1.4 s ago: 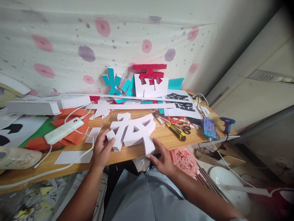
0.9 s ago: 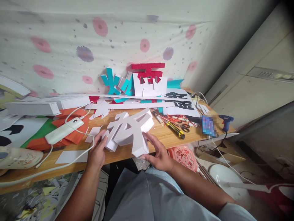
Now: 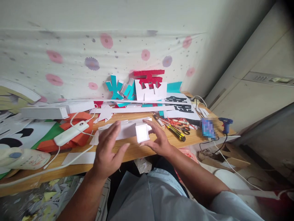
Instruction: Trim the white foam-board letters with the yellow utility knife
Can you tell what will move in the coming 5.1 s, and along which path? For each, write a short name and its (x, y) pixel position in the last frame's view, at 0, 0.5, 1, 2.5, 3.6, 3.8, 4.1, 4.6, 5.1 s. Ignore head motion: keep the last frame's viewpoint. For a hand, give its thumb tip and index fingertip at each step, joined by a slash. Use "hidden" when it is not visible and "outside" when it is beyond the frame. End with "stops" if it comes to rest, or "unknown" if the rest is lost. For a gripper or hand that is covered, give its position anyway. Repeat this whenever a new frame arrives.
white foam-board Chinese character: (128, 130) (128, 125) (129, 124) (127, 134) (128, 133) (131, 132) (131, 136) (132, 137) (136, 136)
yellow and black utility knife: (175, 131) (175, 131) (175, 131) (170, 128) (163, 151) (165, 152) (168, 155) (164, 153) (156, 149)
left hand: (126, 142)/(121, 126) (140, 138)/(146, 131) (147, 143)/(153, 134) (141, 138)/(136, 120) (145, 142)/(144, 131) (148, 142)/(148, 134) (149, 149)/(153, 144) (151, 161)/(152, 151) (147, 157)/(151, 146)
right hand: (141, 147)/(145, 122) (148, 131)/(152, 114) (151, 128)/(153, 113) (169, 130)/(168, 123) (164, 159)/(159, 147) (167, 160)/(163, 151) (169, 162)/(166, 154) (166, 161)/(163, 149) (163, 161)/(158, 146)

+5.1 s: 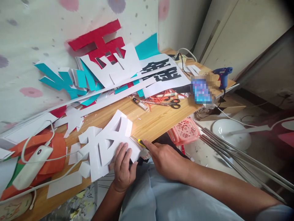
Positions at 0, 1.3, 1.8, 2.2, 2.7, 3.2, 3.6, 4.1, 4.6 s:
white foam-board Chinese character: (108, 144) (107, 144) (106, 145) (106, 146) (106, 138) (106, 136) (106, 137) stops
yellow and black utility knife: (143, 144) (139, 145) (146, 152) (154, 156) (139, 137) (135, 134) (135, 136) (147, 147) (141, 137)
left hand: (134, 159)/(132, 149) (135, 160)/(132, 150) (136, 160)/(132, 150) (136, 160)/(132, 149) (133, 151)/(131, 140) stops
right hand: (154, 156)/(144, 140) (150, 161)/(141, 144) (159, 171)/(148, 149) (168, 172)/(155, 152) (151, 149)/(142, 136) (145, 147)/(138, 135) (146, 149)/(139, 137) (162, 163)/(150, 147) (151, 149)/(142, 136)

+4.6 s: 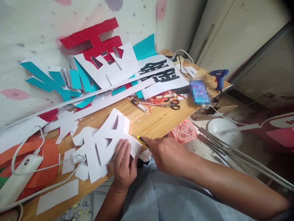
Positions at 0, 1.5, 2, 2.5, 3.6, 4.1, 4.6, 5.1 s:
yellow and black utility knife: (142, 141) (136, 139) (138, 141) (148, 149) (137, 138) (134, 139) (147, 148) (151, 151)
right hand: (154, 152)/(144, 139) (145, 150)/(141, 143) (148, 153)/(145, 145) (163, 164)/(154, 153) (147, 151)/(140, 139) (143, 153)/(139, 139) (160, 163)/(151, 150) (168, 166)/(156, 154)

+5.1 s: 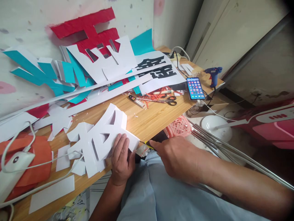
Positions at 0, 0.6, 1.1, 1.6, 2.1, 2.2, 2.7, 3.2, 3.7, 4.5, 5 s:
yellow and black utility knife: (149, 145) (135, 132) (132, 132) (134, 135) (147, 145) (150, 148) (139, 134) (134, 133) (131, 134) (158, 127) (156, 116)
right hand: (165, 157)/(154, 148) (145, 143)/(138, 133) (141, 145)/(135, 133) (143, 146)/(141, 139) (163, 156)/(154, 148) (164, 156)/(155, 148) (148, 144)/(142, 136) (143, 145)/(137, 135) (138, 147)/(136, 138) (164, 132)/(157, 123) (162, 120)/(158, 117)

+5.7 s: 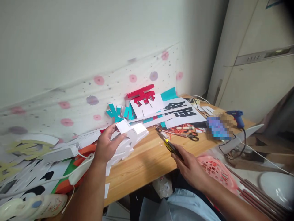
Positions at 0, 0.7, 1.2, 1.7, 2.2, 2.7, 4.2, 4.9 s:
white foam-board Chinese character: (125, 141) (126, 152) (128, 151) (129, 150) (128, 151) (130, 150) (126, 149) (127, 145)
yellow and black utility knife: (173, 149) (148, 138) (150, 134) (151, 133) (153, 140) (154, 142) (176, 142) (158, 159)
left hand: (127, 133)/(122, 123) (129, 129)/(128, 122) (132, 127)/(131, 121) (136, 126)/(134, 121) (136, 125)/(135, 122) (139, 125)/(137, 121) (123, 125)/(127, 121) (127, 131)/(129, 120)
right hand: (173, 155)/(169, 145) (152, 148)/(146, 132) (153, 144)/(148, 130) (153, 143)/(149, 129) (157, 151)/(153, 137) (157, 152)/(155, 141) (180, 145)/(176, 142) (155, 154)/(154, 154)

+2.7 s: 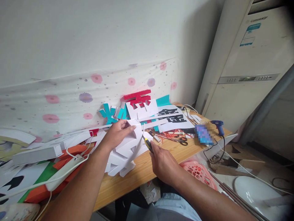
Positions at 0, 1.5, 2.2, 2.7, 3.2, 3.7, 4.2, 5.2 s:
white foam-board Chinese character: (125, 150) (122, 149) (124, 145) (129, 146) (126, 154) (130, 164) (141, 169) (129, 152)
yellow and black utility knife: (148, 144) (167, 146) (152, 160) (149, 160) (168, 148) (174, 150) stops
left hand: (137, 125)/(135, 123) (122, 125)/(124, 121) (126, 130)/(127, 120) (134, 132)/(132, 121) (120, 126)/(124, 119) (145, 135)/(147, 138) (158, 141)/(157, 143) (124, 167)/(125, 159)
right hand: (151, 153)/(149, 143) (171, 149)/(168, 146) (151, 154)/(149, 155) (146, 158)/(143, 157) (169, 150)/(168, 149) (155, 149)/(155, 139) (159, 150)/(158, 150) (157, 156)/(155, 150)

